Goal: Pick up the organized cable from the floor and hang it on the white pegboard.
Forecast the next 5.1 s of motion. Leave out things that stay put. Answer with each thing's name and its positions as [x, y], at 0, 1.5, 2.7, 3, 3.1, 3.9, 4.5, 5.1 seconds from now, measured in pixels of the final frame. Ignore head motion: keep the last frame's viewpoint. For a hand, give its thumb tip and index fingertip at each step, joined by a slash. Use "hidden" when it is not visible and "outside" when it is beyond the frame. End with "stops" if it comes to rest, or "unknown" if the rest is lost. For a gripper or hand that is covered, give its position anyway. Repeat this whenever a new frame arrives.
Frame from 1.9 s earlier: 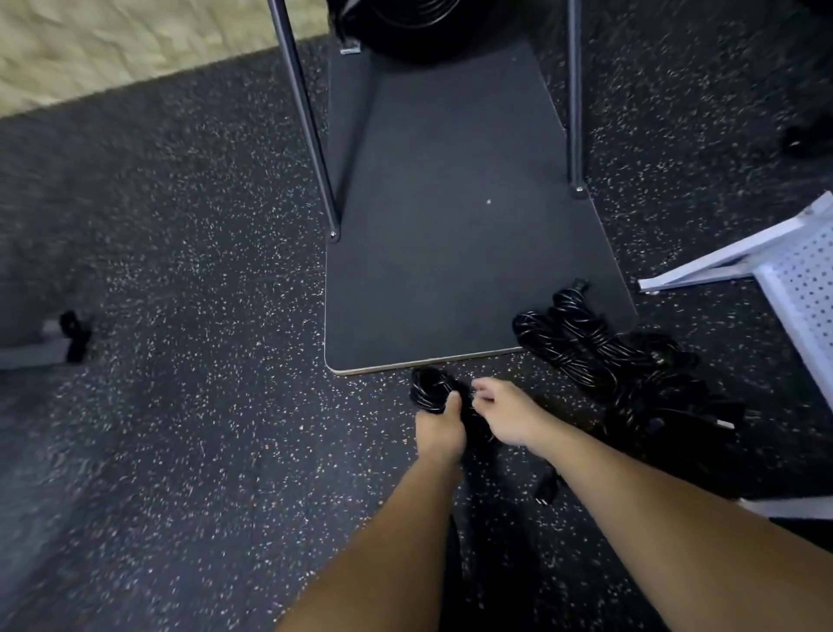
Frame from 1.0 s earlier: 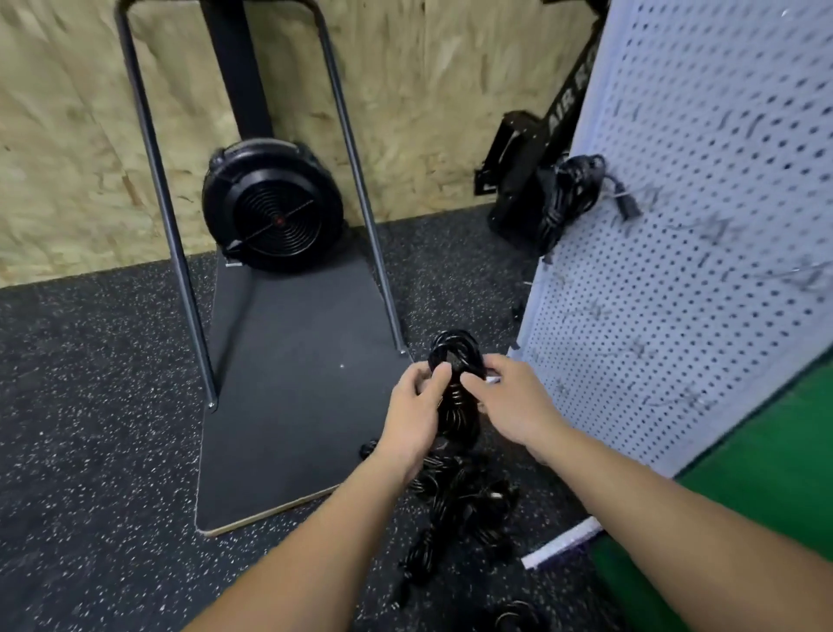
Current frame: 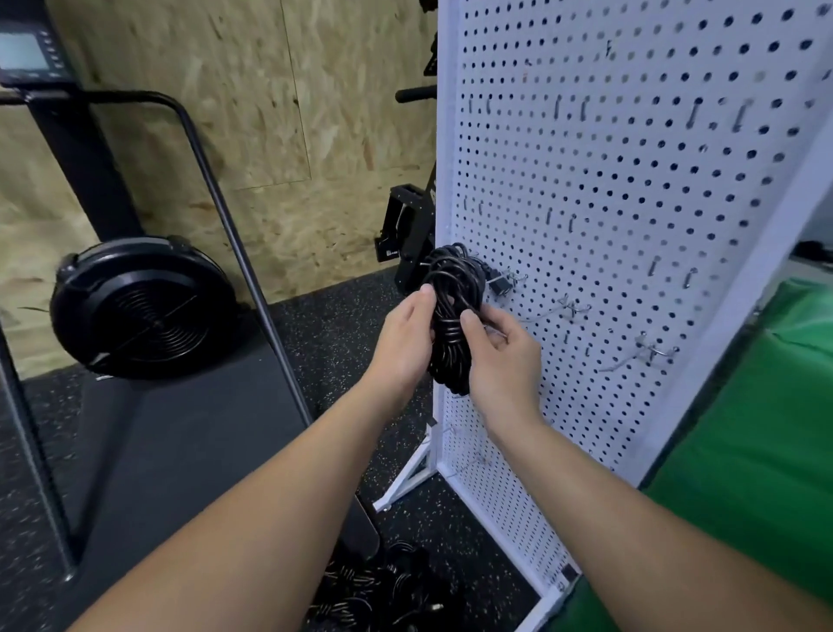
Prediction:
bundled black power cable: [453, 326] [480, 316] stops
bundled black power cable: hidden hidden [347, 511] [387, 485] [414, 476] [502, 358] [536, 367] [534, 363]
left hand: [428, 283]/[454, 306] [358, 549]/[366, 556] [348, 514]/[342, 523] [394, 476]/[395, 470] [418, 468]/[421, 455] [497, 363]/[510, 342] [515, 351]/[541, 355] [399, 510]/[410, 505]
right hand: [472, 315]/[477, 302] [378, 560]/[377, 560] [361, 530]/[360, 498] [393, 490]/[387, 468] [424, 475]/[414, 452] [513, 376]/[513, 339] [537, 383]/[540, 346] [412, 535]/[411, 541]

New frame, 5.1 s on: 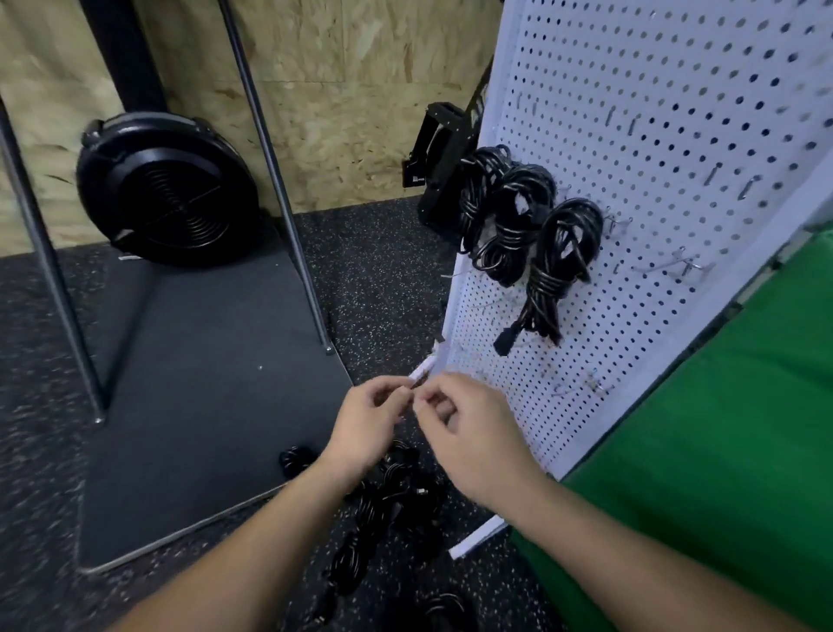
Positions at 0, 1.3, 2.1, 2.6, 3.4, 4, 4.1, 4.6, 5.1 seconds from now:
bundled black power cable: hidden [323, 452] [491, 388] [591, 321] [616, 318] stops
bundled black power cable: hidden hidden hidden hidden hidden hidden hidden [363, 518] [359, 493]
left hand: [406, 392]/[417, 390] [309, 433]/[312, 440] [482, 379]/[486, 358] [589, 293]/[593, 278] [591, 326]/[594, 316] [399, 502]/[405, 512] [391, 525]/[396, 533] [356, 535]/[347, 519] [359, 493]/[348, 519]
right hand: [421, 402]/[420, 406] [320, 456]/[326, 453] [507, 388]/[498, 390] [625, 313]/[631, 348] [620, 408]/[657, 366] [423, 517]/[425, 522] [414, 541]/[417, 547] [356, 538]/[363, 536] [366, 513]/[369, 495]

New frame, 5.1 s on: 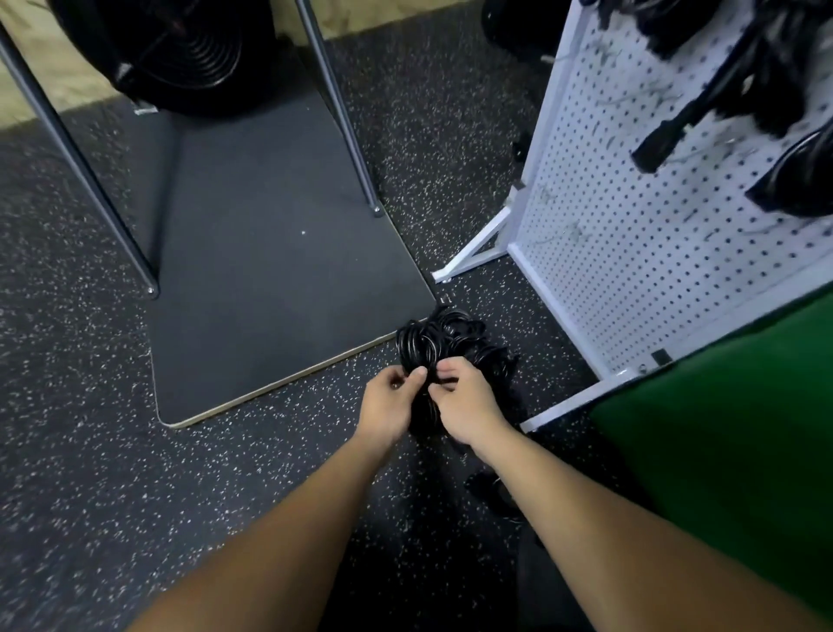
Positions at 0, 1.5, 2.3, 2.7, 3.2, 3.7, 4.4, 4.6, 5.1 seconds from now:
bundled black power cable: [424, 365] [722, 274] [745, 253] stops
small coiled black cable: hidden hidden [504, 424] [492, 410] [497, 410] [488, 281] [552, 142] [573, 128] [618, 112]
small coiled black cable: [492, 490] [492, 490] [492, 490] [516, 488] [516, 484] [529, 346] [604, 205] [616, 190] [622, 210]
left hand: [425, 365]/[414, 391] [707, 256]/[725, 258] [481, 411]/[487, 390] [461, 416]/[487, 388] [480, 404]/[485, 390] [473, 278]/[473, 281] [526, 128]/[539, 132] [544, 110]/[563, 111] [602, 84]/[628, 85]
right hand: [433, 386]/[436, 368] [736, 306]/[726, 330] [550, 475]/[552, 454] [529, 498]/[540, 484] [522, 490]/[538, 487] [546, 357]/[546, 363] [616, 227]/[617, 232] [631, 216]/[619, 232] [638, 232]/[634, 237]

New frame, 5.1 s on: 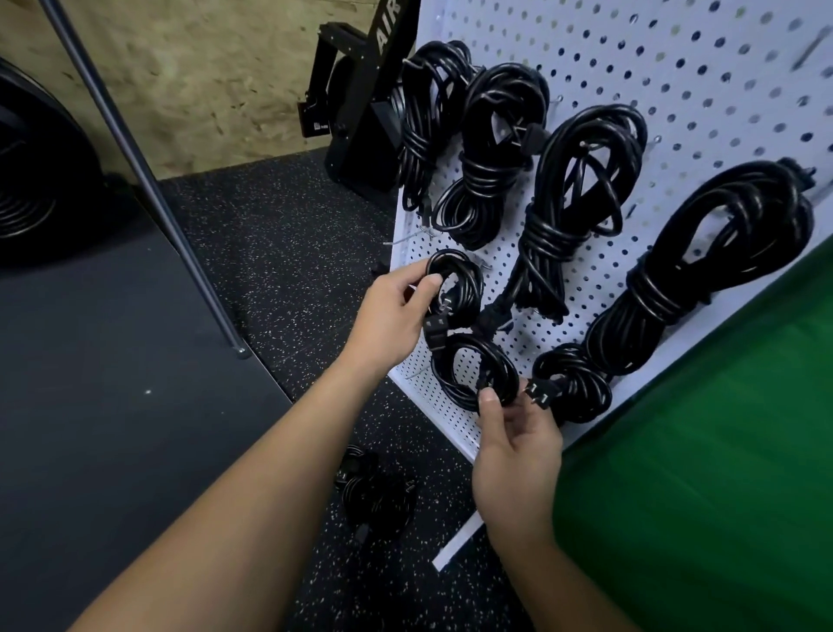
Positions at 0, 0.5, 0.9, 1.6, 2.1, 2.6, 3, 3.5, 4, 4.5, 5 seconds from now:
small coiled black cable: [474, 371] [474, 377] [476, 376] [460, 361] [484, 343] [495, 345] stops
small coiled black cable: hidden hidden hidden hidden hidden hidden hidden [365, 496] [366, 495] [338, 445] [370, 274]
small coiled black cable: hidden hidden hidden hidden hidden hidden hidden [390, 505] [387, 528] [396, 509] [387, 400]
left hand: [435, 272]/[453, 270] [439, 276]/[444, 286] [432, 274]/[435, 280] [405, 341]/[416, 346] [450, 336]/[455, 337] [465, 337]/[463, 361] [461, 366]/[457, 364] [342, 490]/[339, 492] [364, 508]/[352, 507] [327, 446]/[324, 460] [344, 272]/[353, 291]
right hand: [490, 391]/[489, 395] [488, 397]/[488, 410] [488, 398]/[489, 417] [475, 383]/[481, 421] [494, 373]/[488, 392] [510, 384]/[492, 385] [506, 390]/[488, 392] [409, 507]/[403, 460] [393, 530]/[398, 501] [397, 511]/[415, 492] [391, 407]/[409, 399]

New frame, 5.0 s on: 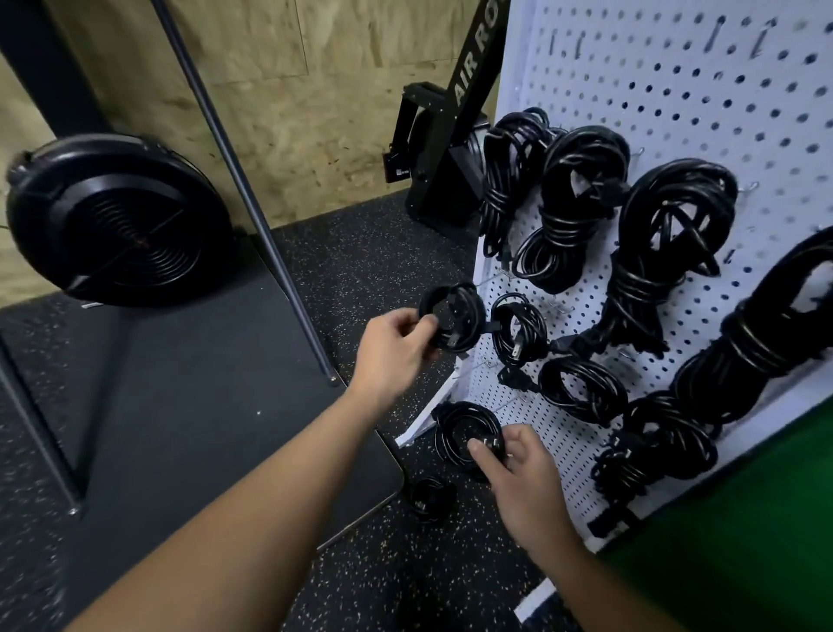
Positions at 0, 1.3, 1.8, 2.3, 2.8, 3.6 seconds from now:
small coiled black cable: [453, 317] [476, 295] stops
small coiled black cable: [469, 438] [501, 415] [493, 415] stops
small coiled black cable: [428, 498] [428, 498] [428, 498] [430, 497] [435, 442] [464, 381]
left hand: [429, 316]/[438, 333] [463, 295]/[467, 320] [427, 458]/[426, 465] [419, 494]/[416, 506] [419, 438]/[420, 435] [451, 371]/[452, 368]
right hand: [473, 444]/[490, 437] [503, 433]/[523, 421] [488, 491]/[493, 486] [440, 510]/[453, 498] [450, 468]/[461, 454] [453, 428]/[471, 408]

